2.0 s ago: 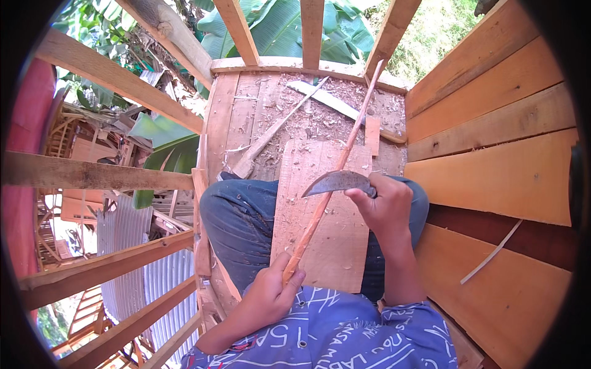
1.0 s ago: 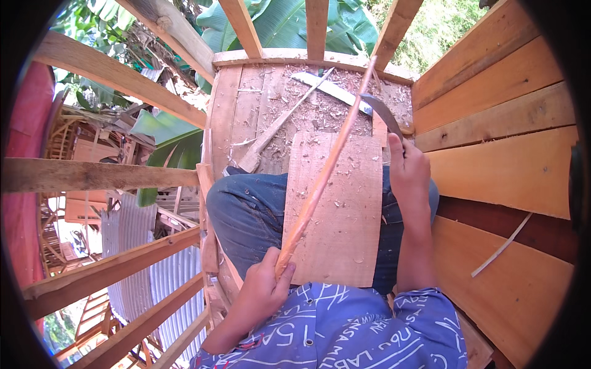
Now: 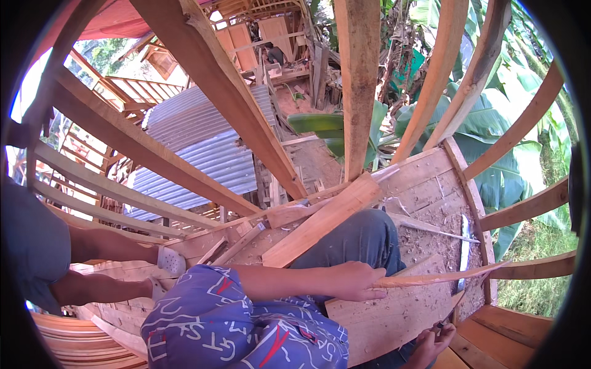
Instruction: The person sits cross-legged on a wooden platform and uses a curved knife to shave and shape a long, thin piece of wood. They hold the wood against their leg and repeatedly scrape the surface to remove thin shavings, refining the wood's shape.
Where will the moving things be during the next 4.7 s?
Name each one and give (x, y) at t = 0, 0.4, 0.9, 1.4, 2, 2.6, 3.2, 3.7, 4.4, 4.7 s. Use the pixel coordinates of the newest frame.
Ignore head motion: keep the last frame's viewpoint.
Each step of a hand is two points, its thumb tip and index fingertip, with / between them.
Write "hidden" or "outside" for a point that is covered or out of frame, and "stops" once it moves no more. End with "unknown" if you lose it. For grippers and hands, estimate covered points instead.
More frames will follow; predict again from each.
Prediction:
long thin carved wooden stick: (436, 278) (442, 276) (435, 288) (444, 286) (436, 285) (439, 269) (437, 264) (434, 260) (428, 254) (434, 256)
short curved knife: (447, 315) (477, 301) (456, 299) (436, 290) (424, 290) (427, 282) (473, 288) (510, 295) (445, 262) (501, 282)
left hand: (383, 295)/(370, 282) (377, 285)/(372, 274) (372, 283)/(369, 277) (376, 284)/(372, 275) (375, 285)/(370, 276) (377, 281)/(373, 275) (381, 279)/(375, 273) (379, 280)/(372, 274) (386, 274)/(377, 271) (383, 276)/(374, 272)
right hand: (426, 333)/(445, 317) (458, 324)/(470, 312) (441, 323)/(446, 308) (426, 316)/(429, 308) (429, 301)/(431, 316) (425, 291)/(431, 310) (461, 294)/(457, 312) (497, 293)/(480, 315) (443, 269)/(448, 291) (490, 285)/(477, 305)

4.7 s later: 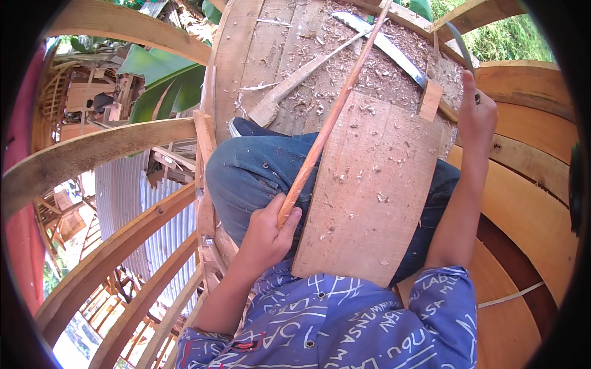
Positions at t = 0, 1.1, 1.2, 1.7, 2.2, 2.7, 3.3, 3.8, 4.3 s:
long thin carved wooden stick: (334, 113) (323, 95) (319, 95) (320, 92) (329, 105) (328, 130) (298, 152) (301, 157) (300, 158)
short curved knife: (465, 55) (334, 136) (338, 127) (350, 118) (377, 98) (411, 108) (361, 116) (336, 139) (340, 141)
left hand: (300, 209)/(288, 214) (294, 203)/(284, 210) (294, 204)/(284, 211) (295, 204)/(284, 211) (301, 208)/(285, 214) (280, 244)/(265, 240) (266, 249)/(261, 251) (269, 247)/(264, 249) (273, 246)/(265, 248)
right hand: (454, 72)/(459, 106) (352, 151)/(382, 152) (352, 147)/(380, 148) (379, 129)/(398, 141) (401, 115)/(412, 130) (424, 129)/(429, 137) (392, 121)/(412, 135) (364, 147)/(388, 150) (367, 149)/(393, 152)

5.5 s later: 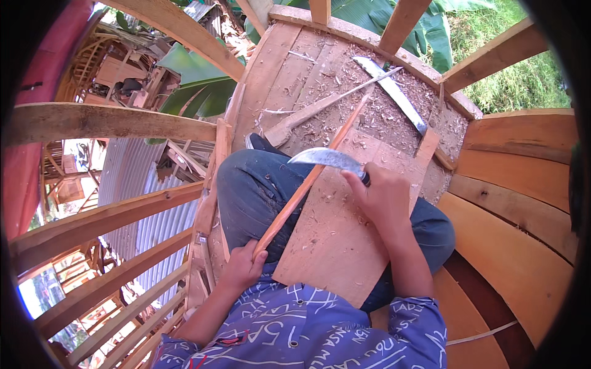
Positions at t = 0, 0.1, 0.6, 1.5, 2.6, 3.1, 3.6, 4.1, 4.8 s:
long thin carved wooden stick: (314, 175) (311, 177) (312, 177) (315, 178) (315, 184) (305, 194) (300, 188) stops
short curved knife: (332, 158) (339, 148) (353, 139) (426, 118) (415, 121) (414, 143) (329, 166) (353, 134) (435, 120)
right hand: (351, 172)/(373, 180) (356, 163)/(377, 173) (369, 157)/(389, 170) (427, 139)/(427, 159) (415, 141)/(418, 152) (403, 154)/(409, 171) (332, 179)/(361, 185) (352, 145)/(376, 149) (436, 140)/(443, 172)

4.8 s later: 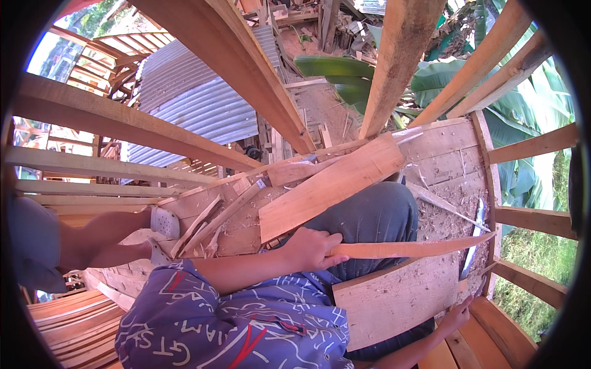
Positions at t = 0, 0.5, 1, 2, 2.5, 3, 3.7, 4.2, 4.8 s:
long thin carved wooden stick: (411, 250) (409, 257) (407, 253) (407, 250) (408, 246) (404, 244) (398, 235) (393, 225) (418, 233)
short curved knife: (482, 284) (477, 282) (462, 281) (429, 258) (442, 260) (443, 259) (490, 241) (478, 272) (476, 271)
left hand: (345, 258)/(329, 247) (340, 262)/(325, 249) (338, 260)/(320, 247) (338, 254)/(323, 241) (336, 253)/(321, 240) (334, 251)/(319, 239) (335, 249)/(317, 238) (329, 245)/(310, 234) (357, 264)/(339, 258)
right hand: (472, 295)/(455, 313) (469, 295)/(454, 313) (458, 284)/(447, 297) (438, 268)/(438, 281) (446, 272)/(442, 284) (452, 270)/(443, 282) (481, 258)/(467, 273) (473, 281)/(459, 290) (470, 277)/(461, 284)

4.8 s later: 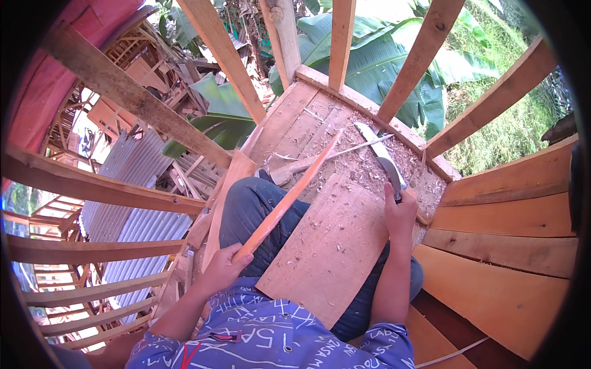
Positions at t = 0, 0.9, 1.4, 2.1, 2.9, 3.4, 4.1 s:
long thin carved wooden stick: (290, 198) (378, 177) (390, 181) (394, 206) (359, 163) (368, 181) (370, 183)
short curved knife: (392, 174) (388, 180) (380, 191) (408, 186) (393, 177) (398, 175) (384, 184)
left hand: (254, 256)/(245, 262) (319, 242)/(313, 230) (335, 258)/(336, 236) (341, 280)/(340, 259) (310, 247)/(316, 232) (306, 252)/(313, 239) (312, 251)/(317, 238)
right hand: (387, 185)/(393, 196) (387, 186)/(387, 193) (391, 189)/(388, 197) (417, 189)/(412, 196) (389, 210)/(384, 198) (401, 209)/(393, 196) (397, 212)/(388, 202)

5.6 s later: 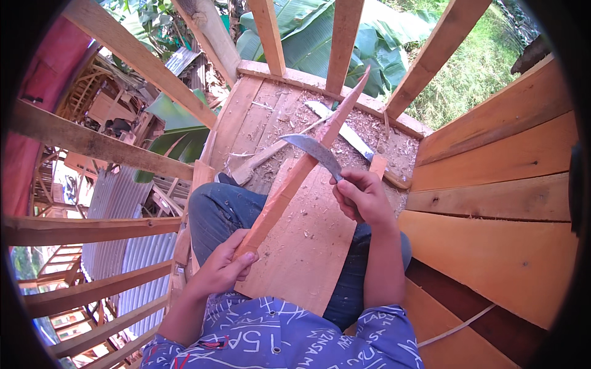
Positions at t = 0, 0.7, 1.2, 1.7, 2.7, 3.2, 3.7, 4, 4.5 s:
long thin carved wooden stick: (305, 166) (292, 166) (300, 170) (308, 174) (290, 174) (307, 177) (289, 179) (298, 180) (302, 178)
short curved knife: (320, 154) (282, 194) (339, 149) (324, 163) (415, 142) (408, 138) (445, 142) (321, 169) (302, 193)
left hand: (253, 254)/(260, 235) (244, 256)/(250, 238) (248, 259)/(255, 236) (253, 259)/(260, 238) (242, 261)/(249, 244) (244, 265)/(256, 246) (238, 267)/(243, 251) (240, 266)/(247, 246) (241, 264)/(247, 246)
right hand: (330, 189)/(324, 193) (334, 190)/(328, 192) (344, 183)/(338, 184) (349, 188)/(342, 188) (400, 172)/(394, 172) (388, 167)/(384, 165) (429, 163)/(422, 162) (335, 201)/(331, 201) (338, 197)/(334, 198)

